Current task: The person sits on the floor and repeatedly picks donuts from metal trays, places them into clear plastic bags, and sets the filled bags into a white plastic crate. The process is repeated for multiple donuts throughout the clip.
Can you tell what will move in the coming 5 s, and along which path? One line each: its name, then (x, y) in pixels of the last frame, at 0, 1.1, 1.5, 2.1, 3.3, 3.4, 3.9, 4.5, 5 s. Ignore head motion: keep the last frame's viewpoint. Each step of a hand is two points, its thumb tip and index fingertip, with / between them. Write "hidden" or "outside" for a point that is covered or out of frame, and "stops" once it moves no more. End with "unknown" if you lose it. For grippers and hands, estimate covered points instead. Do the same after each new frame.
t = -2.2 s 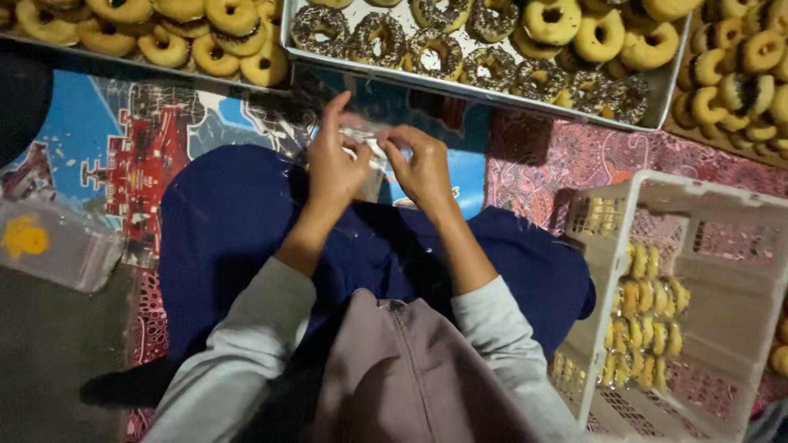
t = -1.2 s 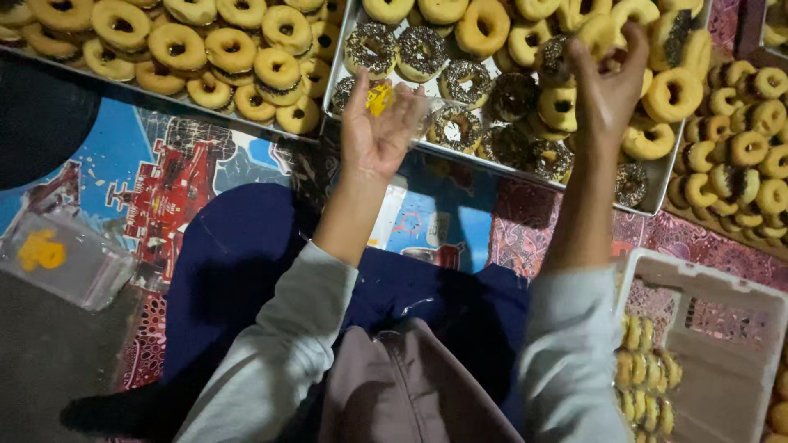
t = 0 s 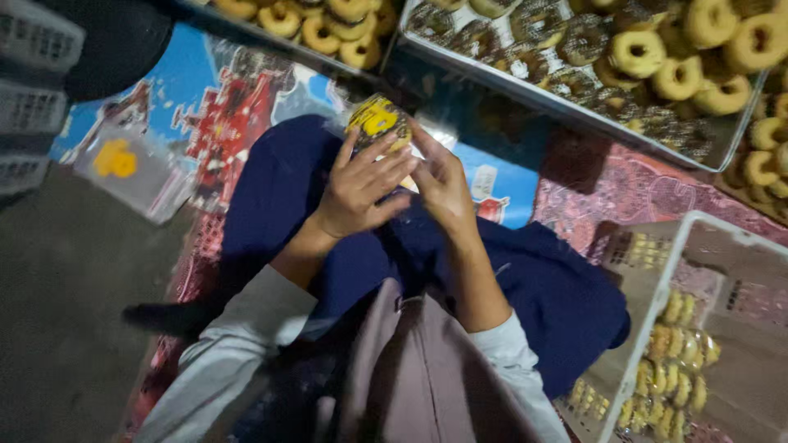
clear plastic bag with yellow logo: (379, 129) (337, 162) (331, 171) (337, 193) (462, 178) (470, 178) stops
chocolate sprinkle donut: (379, 127) (338, 174) (328, 185) (336, 206) (462, 177) (470, 175) stops
clear plastic bag with yellow logo: hidden hidden hidden hidden (514, 157) (520, 173) (512, 180) (561, 146) (525, 185)
left hand: (407, 191)/(412, 161) (321, 168)/(323, 160) (309, 166)/(319, 160) (302, 177)/(313, 178) (505, 181)/(509, 181) (516, 179)/(518, 165) (529, 164)/(527, 166) (565, 174)/(575, 108) (528, 158)/(539, 154)
right hand: (404, 156)/(408, 119) (367, 186)/(364, 167) (377, 164)/(383, 147) (357, 170)/(349, 168) (531, 171)/(531, 167) (531, 165)/(533, 156) (570, 175)/(643, 143) (577, 151)/(576, 146) (583, 174)/(585, 162)

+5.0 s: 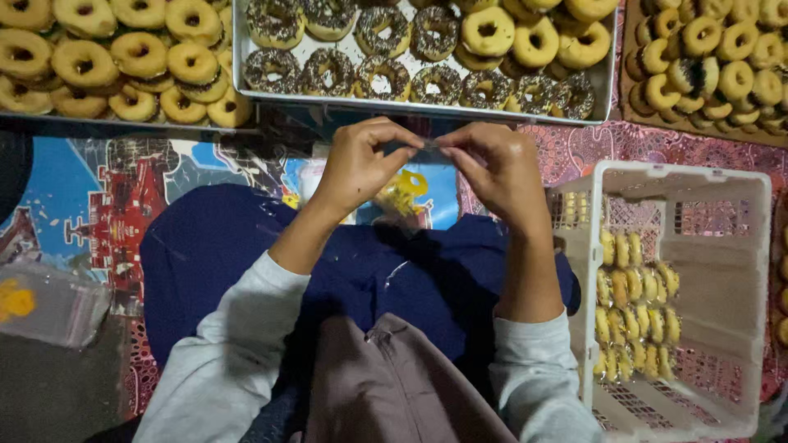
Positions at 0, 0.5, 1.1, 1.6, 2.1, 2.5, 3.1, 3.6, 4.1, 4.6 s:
clear plastic bag with yellow logo: (409, 182) (426, 146) (370, 87) (343, 84) (288, 153) (253, 224) (266, 211) (240, 220) (365, 175) (375, 183)
chocolate sprinkle donut: hidden hidden (478, 10) (360, 100) (303, 157) (248, 254) (242, 240) (237, 229) (364, 176) (375, 183)
left hand: (403, 155)/(412, 148) (432, 143)/(432, 137) (325, 65)/(325, 46) (278, 72)/(298, 38) (312, 194)/(306, 168) (204, 224)/(217, 221) (219, 237)/(213, 220) (195, 236)/(204, 230) (337, 168)/(330, 163) (350, 157)/(353, 150)
right hand: (452, 154)/(448, 142) (438, 149)/(443, 115) (452, 30)/outside (358, 132)/(372, 83) (312, 173)/(306, 130) (242, 243)/(262, 241) (265, 250)/(254, 211) (245, 203)/(249, 205) (369, 148)/(370, 138) (362, 141)/(378, 123)

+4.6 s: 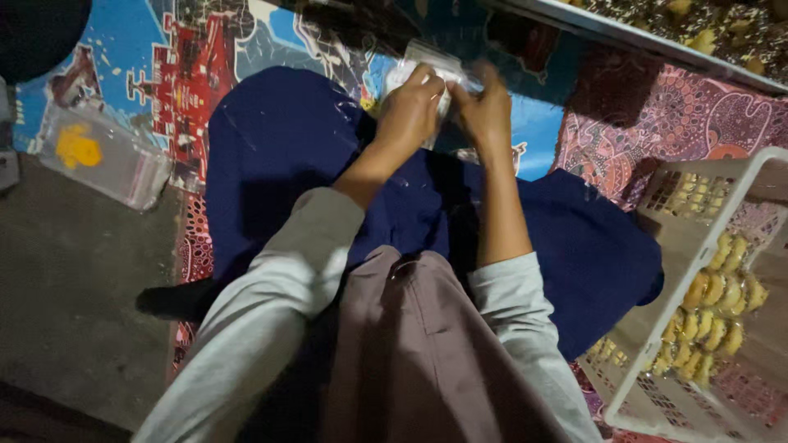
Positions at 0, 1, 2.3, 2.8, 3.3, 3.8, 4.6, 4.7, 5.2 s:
clear plastic bag with yellow logo: (447, 170) (447, 170) (447, 170) (447, 170) (447, 170) (447, 170) (447, 170) (447, 170) (483, 158)
chocolate sprinkle donut: (447, 167) (447, 167) (447, 167) (447, 167) (447, 167) (447, 167) (447, 167) (447, 167) (483, 157)
clear plastic bag with yellow logo: (452, 130) (467, 149) (467, 149) (467, 149) (467, 149) (467, 149) (467, 149) (467, 149) (480, 139)
chocolate sprinkle donut: (453, 130) (468, 147) (468, 147) (468, 147) (468, 147) (468, 147) (468, 147) (468, 147) (479, 138)
clear plastic bag with yellow logo: (431, 80) (510, 39) (438, 36) (366, 77) (270, 204) (262, 210) (270, 153) (280, 176) (496, 128)
chocolate sprinkle donut: hidden outside (466, 72) (404, 106) (266, 232) (260, 226) (269, 154) (280, 178) (496, 128)
left hand: (437, 96)/(443, 88) outside outside (428, 196)/(416, 123) (237, 192)/(247, 190) (230, 200)/(244, 187) (233, 184)/(240, 187) (249, 184)/(253, 203) (482, 108)/(469, 107)
right hand: (457, 78)/(483, 58) outside (470, 114)/(497, 51) (409, 138)/(421, 63) (274, 223)/(299, 227) (323, 130)/(306, 100) (320, 160)/(323, 163) (316, 169)/(325, 179) (518, 129)/(506, 140)

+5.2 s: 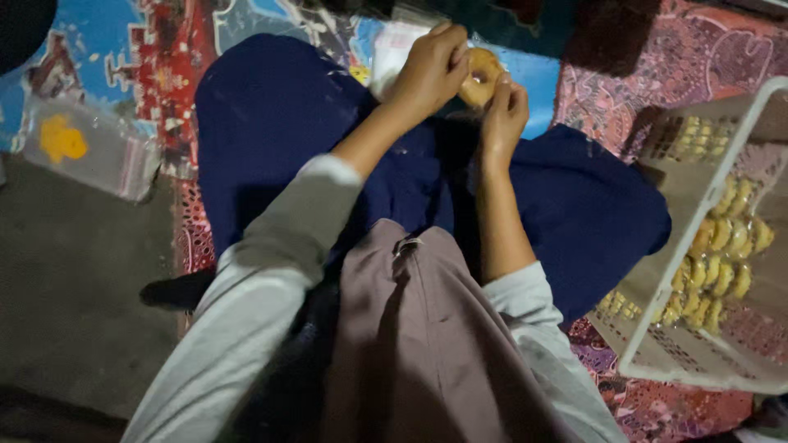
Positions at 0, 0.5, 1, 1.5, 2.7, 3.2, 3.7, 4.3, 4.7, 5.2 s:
clear plastic bag with yellow logo: (463, 95) (482, 81) hidden hidden hidden hidden hidden hidden hidden hidden
chocolate sprinkle donut: (462, 94) (481, 81) hidden hidden hidden hidden hidden hidden hidden hidden
clear plastic bag with yellow logo: hidden hidden (403, 69) (388, 70) (562, 84) outside outside outside outside (189, 163)
chocolate sprinkle donut: hidden hidden hidden hidden hidden hidden hidden outside outside (130, 207)
left hand: (464, 53)/(451, 53) (474, 64)/(475, 50) (387, 55)/(391, 40) (366, 68)/(372, 62) (552, 10)/outside outside outside outside (408, 122)/(410, 67) (245, 128)/(259, 116)
right hand: (503, 79)/(492, 93) (513, 71)/(499, 64) (760, 179)/outside (734, 155)/(779, 166) (586, 132)/(585, 123) (709, 179)/(716, 168) unknown

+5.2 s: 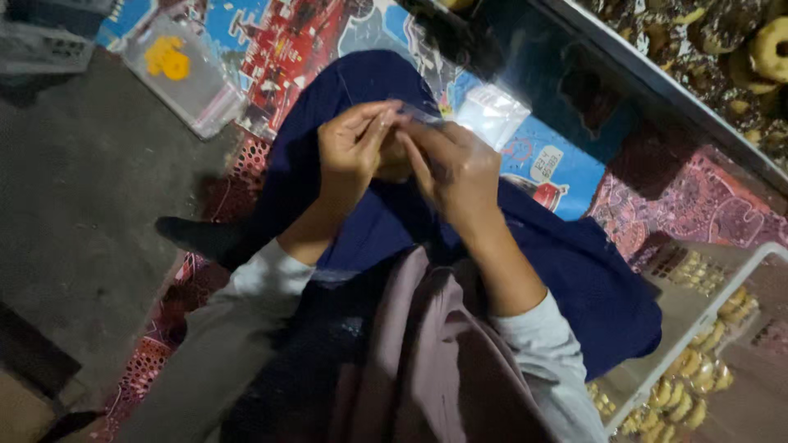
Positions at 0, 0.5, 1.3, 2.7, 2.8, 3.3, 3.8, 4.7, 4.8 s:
clear plastic bag with yellow logo: (400, 135) (423, 110) (443, 114) (556, 160) (552, 168) stops
chocolate sprinkle donut: (394, 158) (414, 140) (441, 116) (558, 158) (553, 167) stops
clear plastic bag with yellow logo: hidden hidden hidden (506, 131) (512, 126) (572, 122) (659, 147) outside outside
left hand: (387, 117)/(400, 111) (411, 120)/(414, 103) (428, 121)/(419, 130) (517, 110)/(510, 87) (516, 110)/(509, 94) (566, 120)/(564, 117) (638, 149)/(654, 141) (721, 167)/(753, 155) (729, 148)/(769, 103)
right hand: (409, 144)/(407, 130) (433, 140)/(446, 103) (470, 133)/(468, 134) (574, 138)/(588, 132) (554, 131)/(567, 129) (588, 130)/(587, 125) (686, 142)/(699, 129) (714, 163)/(768, 129) (704, 158)/(756, 127)

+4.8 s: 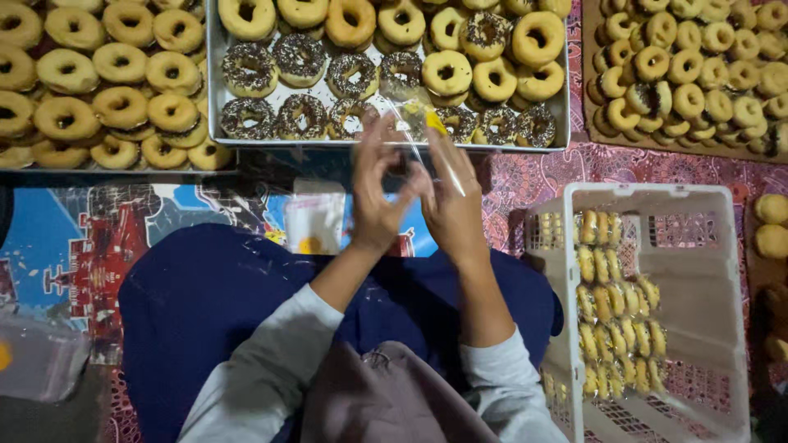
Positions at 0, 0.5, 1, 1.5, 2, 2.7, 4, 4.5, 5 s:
clear plastic bag with yellow logo: (419, 129) (388, 116) (368, 130) (252, 211) (191, 301) (190, 292) hidden (365, 217) (365, 217)
chocolate sprinkle donut: (537, 38) (542, 43) (377, 150) (244, 219) (174, 331) (180, 306) hidden (365, 217) (365, 217)
clear plastic bag with yellow logo: hidden hidden hidden hidden hidden hidden (315, 188) (338, 194) (374, 177)
left hand: (410, 166)/(400, 132) (332, 87)/(360, 94) (325, 102)/(353, 83) (286, 248)/(280, 225) (184, 279)/(195, 266) (124, 289)/(135, 268) (324, 199)/(323, 192) (338, 199)/(312, 152) (344, 185)/(340, 179)
right hand: (415, 175)/(421, 141) (511, 61)/(560, 31) (374, 172)/(402, 135) (294, 228)/(289, 200) (198, 296)/(185, 284) (232, 276)/(217, 266) (356, 173)/(353, 166) (343, 188)/(341, 192) (373, 188)/(373, 184)

